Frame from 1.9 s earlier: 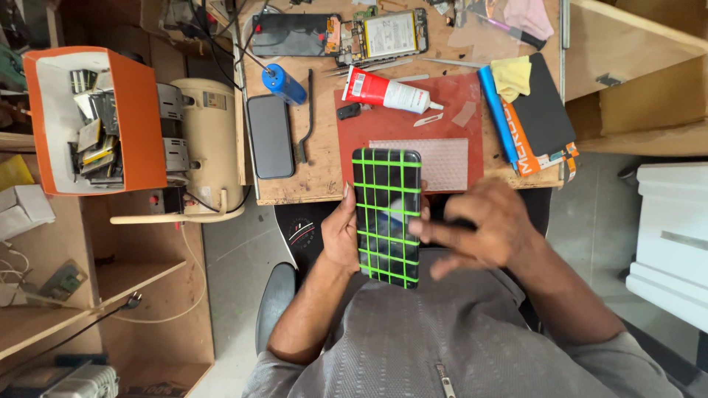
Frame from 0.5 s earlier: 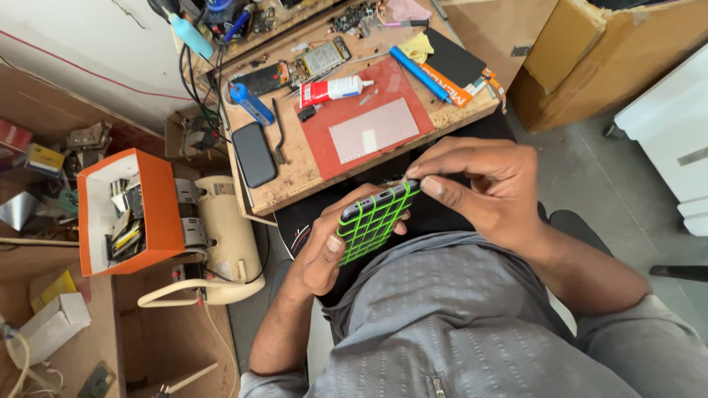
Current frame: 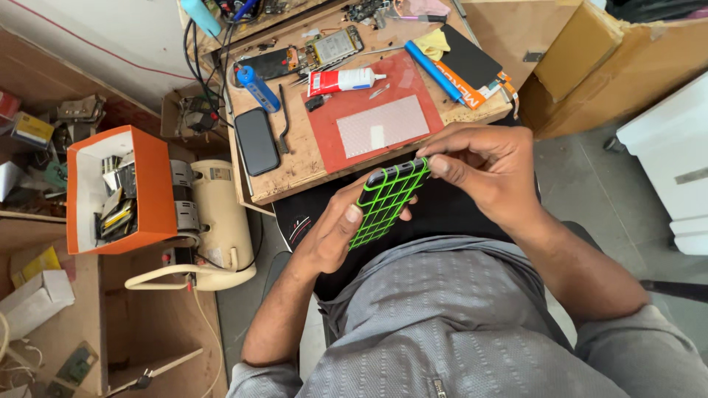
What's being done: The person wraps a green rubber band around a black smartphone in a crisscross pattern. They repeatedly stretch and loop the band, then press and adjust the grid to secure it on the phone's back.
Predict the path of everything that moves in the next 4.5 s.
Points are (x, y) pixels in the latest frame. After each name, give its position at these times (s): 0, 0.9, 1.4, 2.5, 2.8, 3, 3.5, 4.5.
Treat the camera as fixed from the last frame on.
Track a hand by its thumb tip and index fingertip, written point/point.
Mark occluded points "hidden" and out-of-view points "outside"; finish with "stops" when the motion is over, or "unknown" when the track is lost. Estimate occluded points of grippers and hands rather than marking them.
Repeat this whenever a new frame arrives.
black smartphone with green rubber bands: (388, 201) (385, 199) (364, 152) (357, 192) (354, 202) (363, 187) stops
left hand: (353, 208)/(406, 181) (374, 169)/(410, 196) (346, 160)/(336, 140) (345, 197)/(340, 177) (347, 193)/(342, 168) (342, 174)/(336, 144) (342, 170)/(340, 139) (307, 145)/(362, 126)
right hand: (435, 158)/(425, 149) (407, 168)/(396, 143) (417, 143)/(427, 119) (398, 178)/(362, 184) (379, 181)/(340, 205) (393, 168)/(343, 196) (403, 168)/(344, 190) (401, 170)/(349, 197)

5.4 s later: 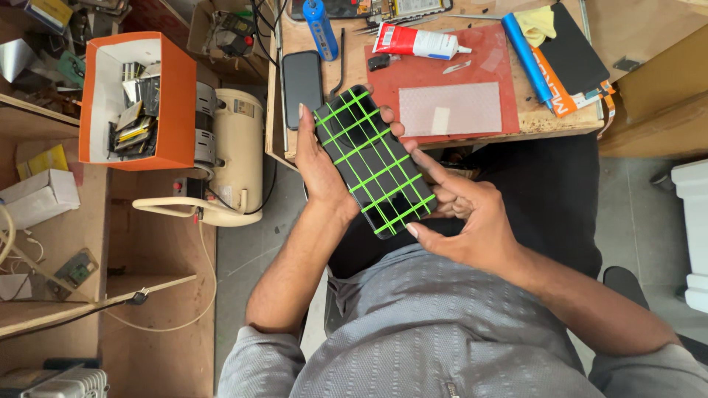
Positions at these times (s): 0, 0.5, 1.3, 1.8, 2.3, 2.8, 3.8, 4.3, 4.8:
black smartphone with green rubber bands: (374, 161) (372, 162) (371, 164) (364, 164) (381, 176) (349, 170) (347, 174) (351, 175) (357, 177)
left hand: (299, 107)/(367, 89) (295, 113)/(363, 90) (293, 116)/(360, 91) (293, 168)/(339, 106) (333, 206)/(359, 126) (250, 181)/(298, 112) (238, 183)/(288, 112) (242, 172)/(297, 109) (257, 158)/(311, 105)
right hand: (415, 230)/(416, 148) (408, 236)/(413, 150) (407, 238)/(410, 153) (404, 213)/(406, 190) (414, 213)/(419, 204) (433, 227)/(433, 225) (438, 225)/(441, 226) (436, 224)/(438, 226) (425, 233)/(423, 231)

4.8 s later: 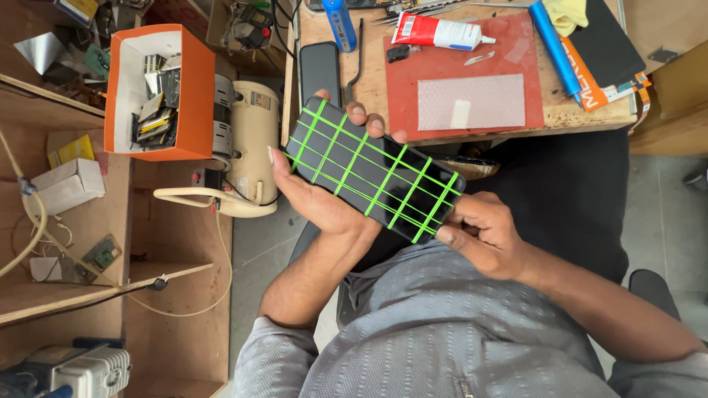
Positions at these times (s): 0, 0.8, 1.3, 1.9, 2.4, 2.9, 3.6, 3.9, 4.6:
black smartphone with green rubber bands: (373, 171) (361, 174) (361, 175) (362, 168) (388, 177) (400, 179) (404, 183) (404, 182) (421, 199)
left hand: (271, 150)/(327, 95) (254, 174)/(307, 110) (253, 176)/(311, 108) (246, 149)/(346, 92) (301, 145)/(399, 112) (315, 145)/(372, 112) (330, 147)/(335, 152) (329, 150)/(336, 149) (358, 213)/(355, 188)
right hand: (442, 230)/(440, 229) (435, 230)/(445, 217) (432, 230)/(442, 223) (465, 207)/(462, 167) (440, 223)/(426, 203) (438, 221)/(425, 202) (438, 218)/(425, 197) (437, 220)/(425, 200) (440, 208)/(435, 190)

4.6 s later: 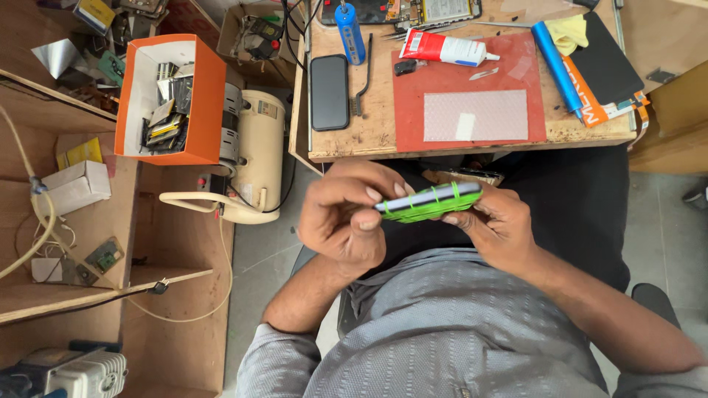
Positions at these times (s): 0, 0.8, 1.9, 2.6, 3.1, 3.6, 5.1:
black smartphone with green rubber bands: (429, 203) (433, 183) (460, 177) (462, 180) (455, 193) (463, 187) (460, 168)
left hand: (371, 213)/(367, 190) (383, 159)/(402, 145) (419, 193)/(429, 179) (420, 199)/(415, 187) (415, 207)/(408, 200) (411, 208)/(415, 195) (413, 178)/(416, 154)
right hand: (446, 214)/(441, 196) (455, 216)/(438, 176) (447, 240)/(466, 151) (448, 236)/(473, 151) (441, 239)/(467, 164) (444, 231)/(478, 156) (440, 216)/(481, 146)

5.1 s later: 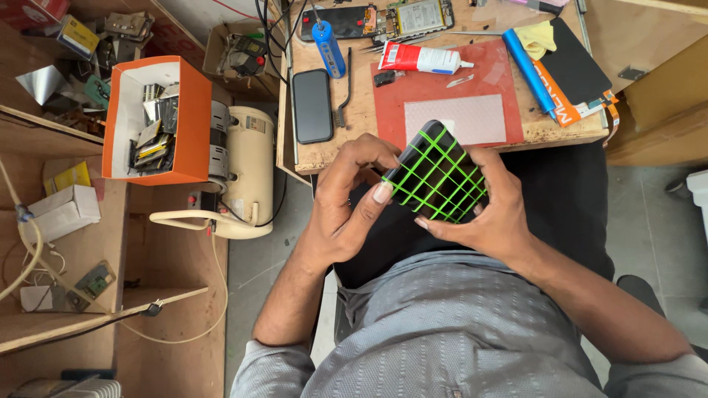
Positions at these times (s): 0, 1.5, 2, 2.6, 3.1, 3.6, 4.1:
black smartphone with green rubber bands: (436, 174) (436, 175) (433, 179) (430, 182) (427, 176) (360, 172) (366, 175)
left hand: (389, 185)/(391, 162) (388, 181)/(389, 149) (382, 176)/(399, 144) (376, 179)/(393, 139) (370, 160)/(406, 108) (289, 135)/(358, 93) (295, 134)/(362, 95)
right hand: (422, 221)/(455, 150) (423, 219)/(456, 148) (419, 213)/(457, 148) (418, 216)/(452, 151) (427, 231)/(438, 153) (428, 236)/(421, 179) (431, 233)/(425, 192)

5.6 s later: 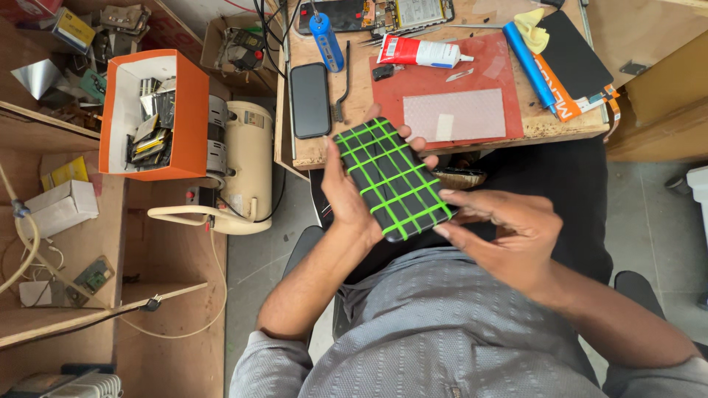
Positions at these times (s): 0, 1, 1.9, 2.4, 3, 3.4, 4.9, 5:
black smartphone with green rubber bands: (391, 178) (416, 183) (413, 186) (363, 178) (390, 197) (406, 177) (406, 195) (407, 195)
left hand: (322, 138)/(378, 106) (355, 145)/(410, 125) (350, 142)/(408, 118) (285, 148)/(362, 87) (321, 183)/(400, 110) (367, 148)/(369, 114) (337, 146)/(367, 158) (337, 148)/(368, 149)
right hand: (442, 223)/(450, 186) (460, 219)/(473, 184) (455, 233)/(472, 199) (425, 248)/(435, 210) (426, 250)/(418, 230) (433, 228)/(421, 197) (440, 242)/(428, 223) (441, 244)/(429, 225)

